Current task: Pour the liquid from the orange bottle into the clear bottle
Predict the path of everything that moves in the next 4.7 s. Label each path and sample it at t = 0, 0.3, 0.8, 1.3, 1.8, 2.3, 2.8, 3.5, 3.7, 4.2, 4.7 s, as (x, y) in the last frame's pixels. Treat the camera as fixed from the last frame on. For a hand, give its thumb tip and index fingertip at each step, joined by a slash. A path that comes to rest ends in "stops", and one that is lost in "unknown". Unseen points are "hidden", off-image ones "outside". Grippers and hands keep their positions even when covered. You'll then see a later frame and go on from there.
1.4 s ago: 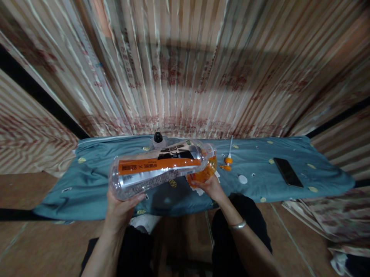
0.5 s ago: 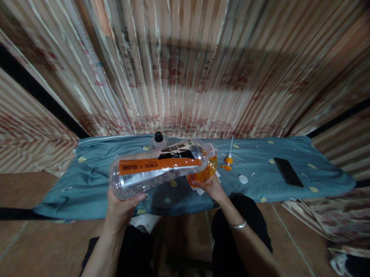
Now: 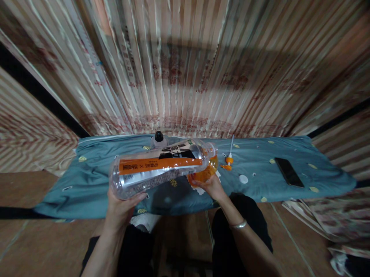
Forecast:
large clear bottle with orange label: (159, 166) (159, 166) (159, 166) (160, 166) (161, 167) (162, 167) (162, 167) (162, 167) (162, 168) (165, 168) (168, 167)
left hand: (146, 191)/(130, 163) (149, 191)/(131, 163) (148, 191)/(129, 163) (148, 192)/(126, 164) (149, 195)/(127, 164) (148, 195)/(127, 164) (148, 196)/(134, 176) (148, 196)/(134, 173) (149, 197)/(135, 173) (152, 196)/(138, 173) (154, 193)/(140, 168)

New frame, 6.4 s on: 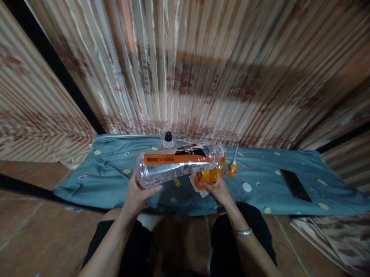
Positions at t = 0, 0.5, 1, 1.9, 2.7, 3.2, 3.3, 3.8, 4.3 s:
large clear bottle with orange label: (176, 164) (177, 161) (181, 159) (176, 160) (175, 162) (176, 162) (176, 162) (176, 159) (177, 155)
left hand: (163, 185)/(152, 164) (163, 183)/(153, 162) (169, 178)/(160, 163) (164, 180)/(158, 161) (164, 182)/(158, 162) (164, 181)/(157, 161) (164, 180)/(157, 160) (163, 179)/(158, 159) (160, 171)/(156, 155)

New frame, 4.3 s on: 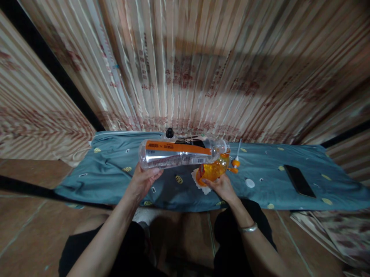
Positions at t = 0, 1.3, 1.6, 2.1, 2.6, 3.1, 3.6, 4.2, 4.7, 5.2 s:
left hand: (162, 169)/(156, 152) (163, 175)/(159, 158) (163, 176)/(159, 157) (163, 176)/(158, 157) (163, 176)/(158, 157) (163, 176)/(157, 160) (163, 177)/(158, 157) (163, 175)/(159, 158) (163, 176)/(157, 164) (163, 175)/(159, 159)

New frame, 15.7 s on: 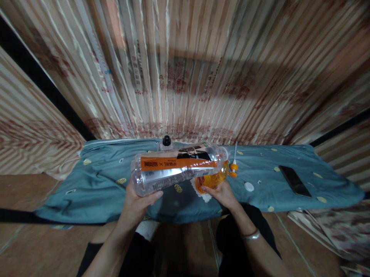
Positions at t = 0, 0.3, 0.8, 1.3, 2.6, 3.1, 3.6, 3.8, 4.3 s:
left hand: (162, 189)/(151, 168) (163, 191)/(151, 170) (162, 191)/(152, 168) (163, 190)/(152, 168) (163, 189)/(152, 167) (164, 189)/(151, 166) (164, 189)/(153, 167) (164, 189)/(152, 167) (165, 189)/(155, 175)

